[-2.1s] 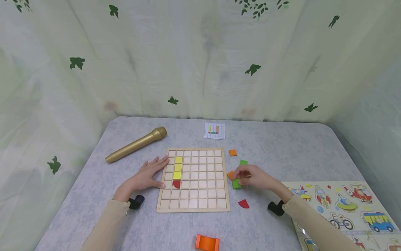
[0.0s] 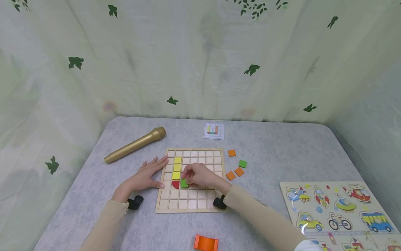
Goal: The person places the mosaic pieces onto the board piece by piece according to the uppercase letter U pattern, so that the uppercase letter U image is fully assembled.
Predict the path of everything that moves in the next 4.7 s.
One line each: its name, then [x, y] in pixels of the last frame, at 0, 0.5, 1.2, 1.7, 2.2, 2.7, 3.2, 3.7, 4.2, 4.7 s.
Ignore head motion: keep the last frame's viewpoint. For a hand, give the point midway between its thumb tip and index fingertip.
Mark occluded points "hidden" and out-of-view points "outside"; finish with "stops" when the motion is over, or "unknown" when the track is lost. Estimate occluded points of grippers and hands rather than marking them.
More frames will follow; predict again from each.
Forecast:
right hand: [178, 181] [179, 182] [185, 178] [216, 162] [237, 155] [240, 157] [238, 160] [235, 163] [237, 164] [234, 161]

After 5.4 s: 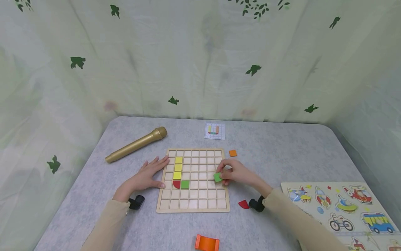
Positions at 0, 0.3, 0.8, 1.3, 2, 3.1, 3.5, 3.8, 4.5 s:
green square tile: [217, 178] [207, 181] [196, 184] stops
right hand: [212, 175] [202, 179] [191, 180] [189, 182] [196, 179] [236, 183] [236, 195] [236, 200] [235, 204]

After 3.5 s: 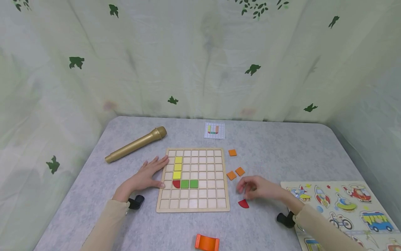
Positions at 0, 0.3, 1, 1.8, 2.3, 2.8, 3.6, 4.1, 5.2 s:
red quarter-circle tile: [244, 204] [244, 204] [243, 204] [229, 184] [219, 181] [209, 181] [202, 184] stops
right hand: [235, 194] [236, 200] [235, 203] [221, 184] [210, 178] [204, 178] [199, 181] [199, 181] [229, 165]

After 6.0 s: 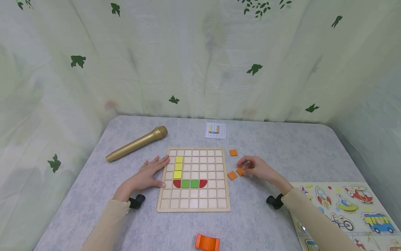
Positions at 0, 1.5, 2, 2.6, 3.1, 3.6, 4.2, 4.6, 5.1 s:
orange square tile: [241, 172] [228, 172] [212, 173] [203, 175] stops
right hand: [234, 169] [221, 169] [205, 170] [197, 172] [198, 173] [203, 169] [222, 163] [230, 163] [227, 172]

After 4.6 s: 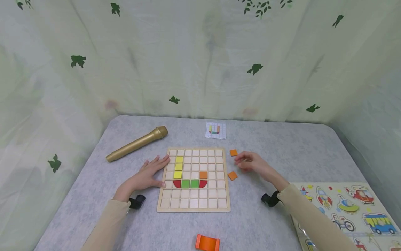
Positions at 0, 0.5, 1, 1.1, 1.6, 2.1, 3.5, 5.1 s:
orange square tile: [232, 176] [232, 176] [233, 176] [234, 176] [231, 173] [222, 169] [204, 167] [203, 167]
right hand: [230, 163] [227, 172] [227, 175] [227, 175] [225, 171] [216, 165] [197, 164] [226, 147]

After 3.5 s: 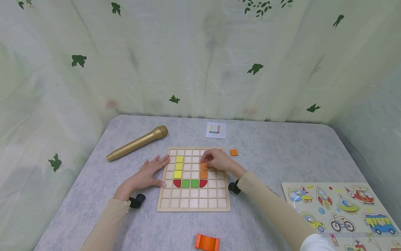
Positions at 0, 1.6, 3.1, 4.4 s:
orange square tile: [234, 152] [233, 152] [234, 154] [205, 158]
right hand: [197, 164] [226, 147] [229, 152] [199, 155]

